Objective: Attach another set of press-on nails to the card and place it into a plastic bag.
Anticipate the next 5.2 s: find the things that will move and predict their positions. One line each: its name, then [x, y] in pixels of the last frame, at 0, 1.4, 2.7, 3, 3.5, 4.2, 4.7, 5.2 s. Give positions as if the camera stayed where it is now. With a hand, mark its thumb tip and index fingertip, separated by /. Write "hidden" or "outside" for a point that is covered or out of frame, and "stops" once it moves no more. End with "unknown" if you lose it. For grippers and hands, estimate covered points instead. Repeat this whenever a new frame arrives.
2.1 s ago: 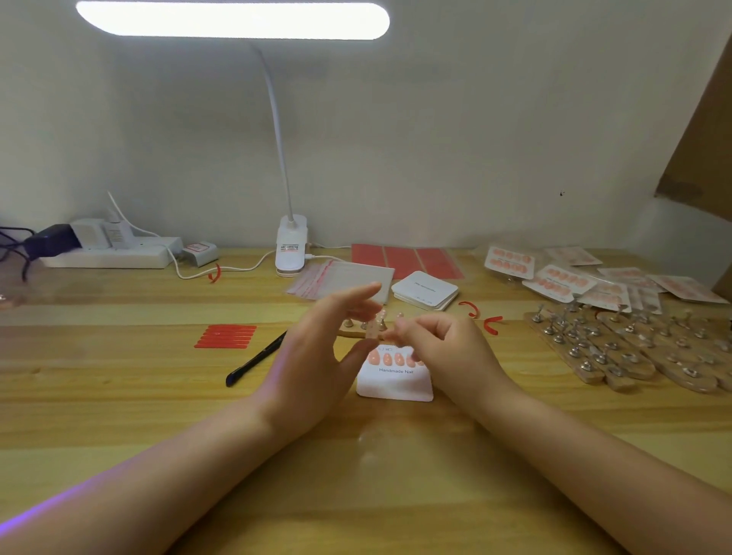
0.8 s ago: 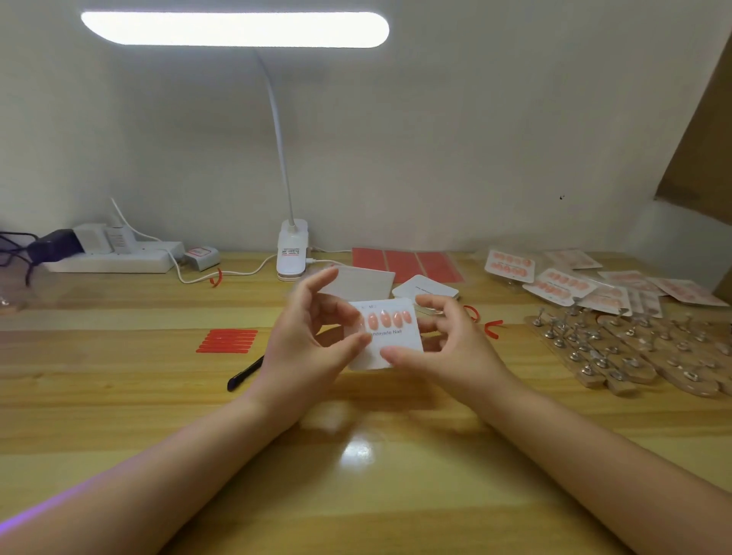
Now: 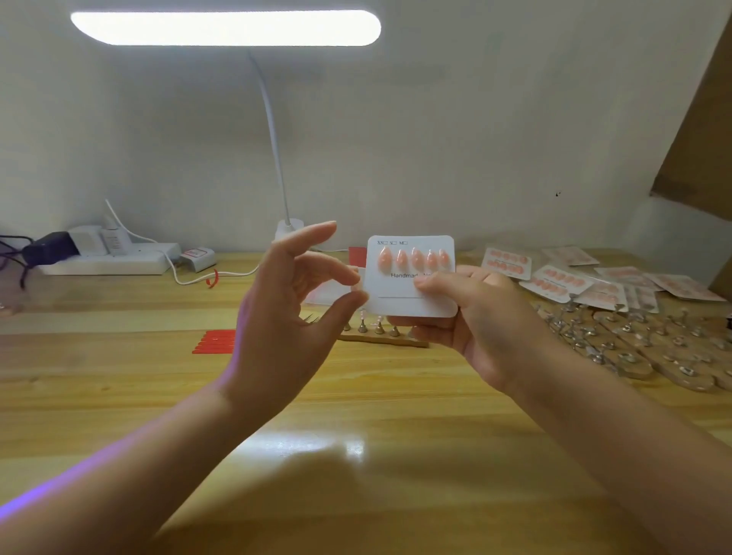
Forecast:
white nail display card: [411, 276] [403, 281] [408, 271] [402, 271] [395, 280] [389, 303] [389, 331] [388, 335]
wide pink press-on nail: [358, 285] [375, 306] [378, 294] hidden hidden hidden hidden [369, 356]
left hand: [366, 295]/[334, 225] [381, 308]/[362, 251] [360, 292]/[337, 236] [375, 302]/[340, 243] [372, 307]/[333, 242] [367, 316]/[328, 251] [371, 346]/[332, 281] [367, 327]/[325, 273]
right hand: [411, 282]/[405, 284] [402, 288]/[395, 285] [409, 279]/[399, 267] [406, 283]/[392, 267] [398, 289]/[386, 273] [393, 309]/[380, 301] [390, 334]/[379, 336] [395, 333]/[381, 338]

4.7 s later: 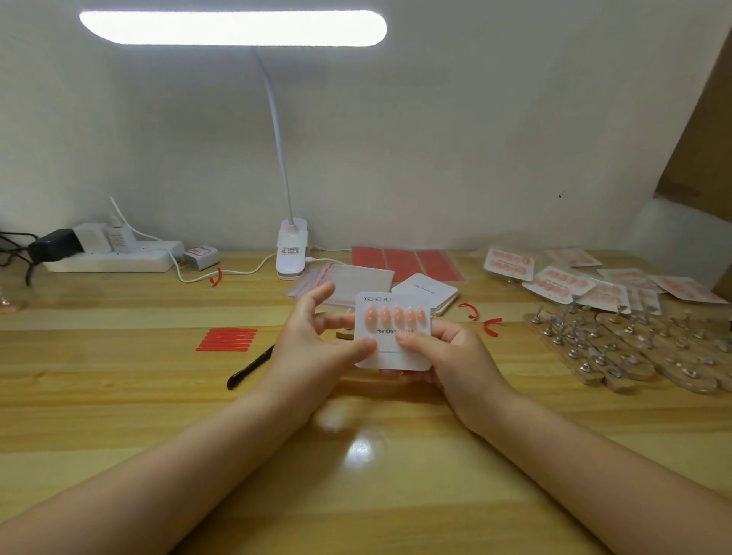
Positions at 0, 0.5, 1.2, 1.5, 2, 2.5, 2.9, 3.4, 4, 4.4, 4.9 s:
white nail display card: [392, 331] [391, 334] [393, 328] [392, 330] [392, 330] [387, 350] [379, 387] stops
wide pink press-on nail: hidden [372, 355] hidden hidden hidden [364, 365] [359, 399] stops
narrow pink press-on nail: hidden hidden hidden hidden hidden hidden hidden hidden [413, 322] [380, 335] [380, 330]
small metal nail stand: hidden hidden hidden hidden hidden hidden hidden hidden [414, 331] [386, 340] hidden
left hand: [374, 345]/[335, 280] [371, 326]/[328, 272] [371, 336]/[348, 296] [375, 336]/[353, 298] [372, 338]/[353, 301] [363, 319]/[341, 283] [355, 312]/[335, 290] [356, 316]/[345, 292] [367, 324]/[346, 290] [389, 353]/[378, 298] [380, 335]/[374, 288]
right hand: [393, 334]/[382, 335] [398, 333]/[384, 337] [399, 327]/[383, 331] [397, 330]/[383, 332] [398, 330]/[384, 334] [398, 334]/[394, 331] [388, 361]/[399, 344] [415, 330]/[417, 345] [413, 322]/[410, 328] [387, 341]/[379, 335] [385, 344]/[379, 338]

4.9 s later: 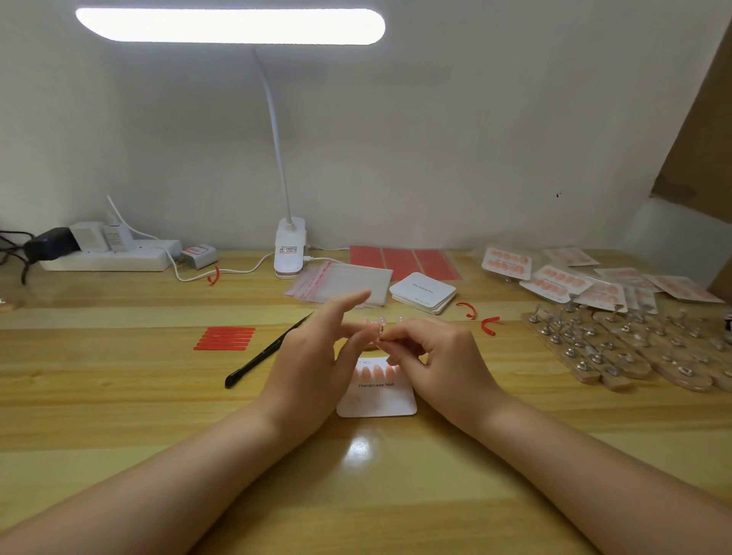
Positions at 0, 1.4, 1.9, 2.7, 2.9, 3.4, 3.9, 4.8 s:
narrow pink press-on nail: [379, 328] [360, 332] [379, 328] [380, 327] [380, 326] [375, 327] [373, 327] hidden
left hand: [378, 334]/[372, 287] [356, 313]/[335, 286] [376, 341]/[374, 280] [373, 342]/[377, 307] [376, 340]/[377, 323] [373, 332]/[376, 330] [359, 322]/[365, 334] [351, 325]/[368, 327]
right hand: [383, 343]/[377, 337] [377, 344]/[374, 343] [381, 340]/[376, 344] [386, 336]/[378, 342] [386, 335]/[380, 341] [389, 331]/[383, 334] [385, 333]/[379, 337] [375, 353]/[375, 353]

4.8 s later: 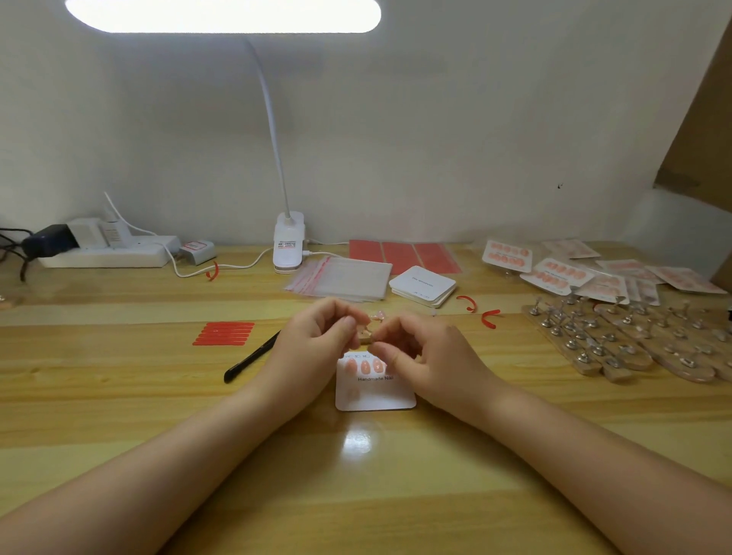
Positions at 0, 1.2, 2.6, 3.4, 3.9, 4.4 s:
white nail display card: [375, 381] [375, 381] [375, 381] [375, 381] [375, 380] [377, 363]
left hand: [350, 319]/[367, 321] [349, 308]/[366, 305] [388, 345]/[370, 335] [387, 352]/[390, 310] [363, 331]/[354, 304] [362, 319]/[346, 285]
right hand: [374, 347]/[374, 347] [413, 308]/[415, 308] [383, 330]/[386, 360] [382, 324]/[380, 352] [365, 410]/[374, 336] [364, 400]/[370, 312]

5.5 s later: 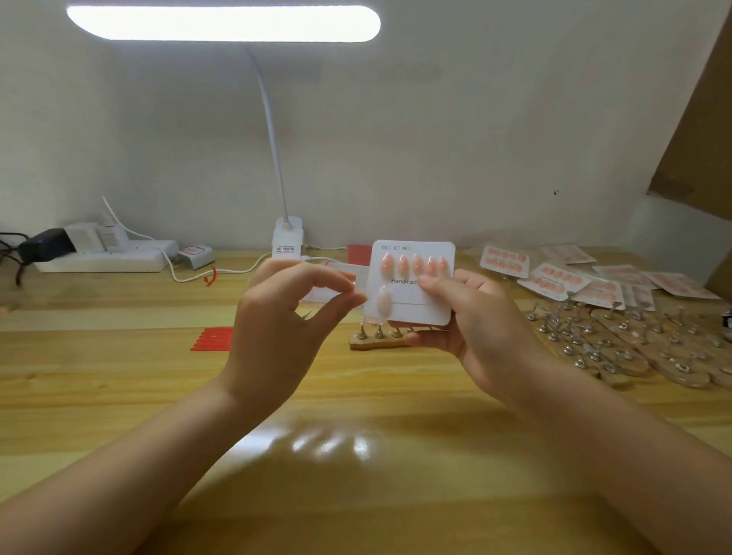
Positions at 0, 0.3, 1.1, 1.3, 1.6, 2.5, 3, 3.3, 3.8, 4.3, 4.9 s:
white nail display card: [411, 283] [400, 289] [391, 291] [392, 292] [394, 289] [393, 292] [389, 302] [391, 324] [390, 330] stops
wide pink press-on nail: [384, 302] hidden hidden hidden [364, 305] hidden hidden hidden hidden hidden hidden
narrow pink press-on nail: [356, 287] [375, 300] [381, 308] [381, 309] [386, 310] [386, 310] [381, 322] [382, 342] [383, 344] [384, 345] [378, 345]
left hand: [363, 294]/[353, 284] [378, 304]/[363, 300] [387, 310]/[368, 309] [388, 310]/[367, 313] [377, 303]/[364, 281] [382, 309]/[372, 295] [363, 308]/[347, 274] [369, 329]/[351, 297] [371, 337]/[353, 303] [366, 327]/[343, 295] [373, 350]/[374, 310]
right hand: [413, 277]/[405, 283] [402, 281]/[388, 292] [397, 281]/[379, 297] [398, 283]/[380, 294] [401, 281]/[384, 293] [399, 282]/[382, 294] [396, 299]/[382, 299] [387, 339]/[379, 333] [377, 348]/[379, 337] [397, 324]/[380, 332] [394, 324]/[375, 339]

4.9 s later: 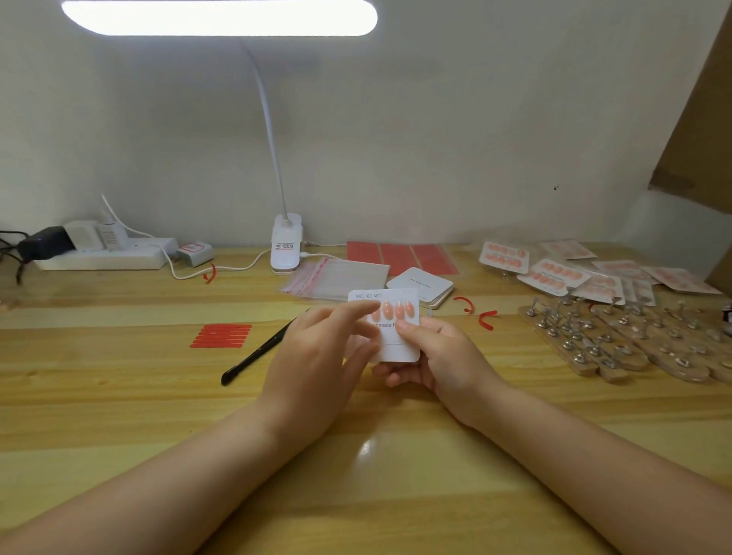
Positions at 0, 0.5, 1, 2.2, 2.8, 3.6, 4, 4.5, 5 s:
white nail display card: [385, 325] [385, 323] [385, 323] [374, 324] [375, 323] [373, 326] [371, 346] [376, 379] [373, 381]
narrow pink press-on nail: [376, 341] hidden hidden hidden hidden hidden hidden hidden [361, 395]
left hand: [371, 346]/[373, 306] [365, 336]/[367, 309] [365, 331]/[360, 309] [369, 342]/[345, 288] [373, 339]/[353, 295] [370, 339]/[348, 294] [369, 358]/[353, 286] [378, 345]/[344, 296] [378, 345]/[354, 290]
right hand: [392, 320]/[373, 335] [393, 319]/[371, 337] [392, 321]/[369, 338] [384, 328]/[367, 327] [385, 327]/[368, 328] [390, 324]/[374, 326] [383, 343]/[389, 313] [376, 356]/[370, 323] [407, 331]/[408, 344]

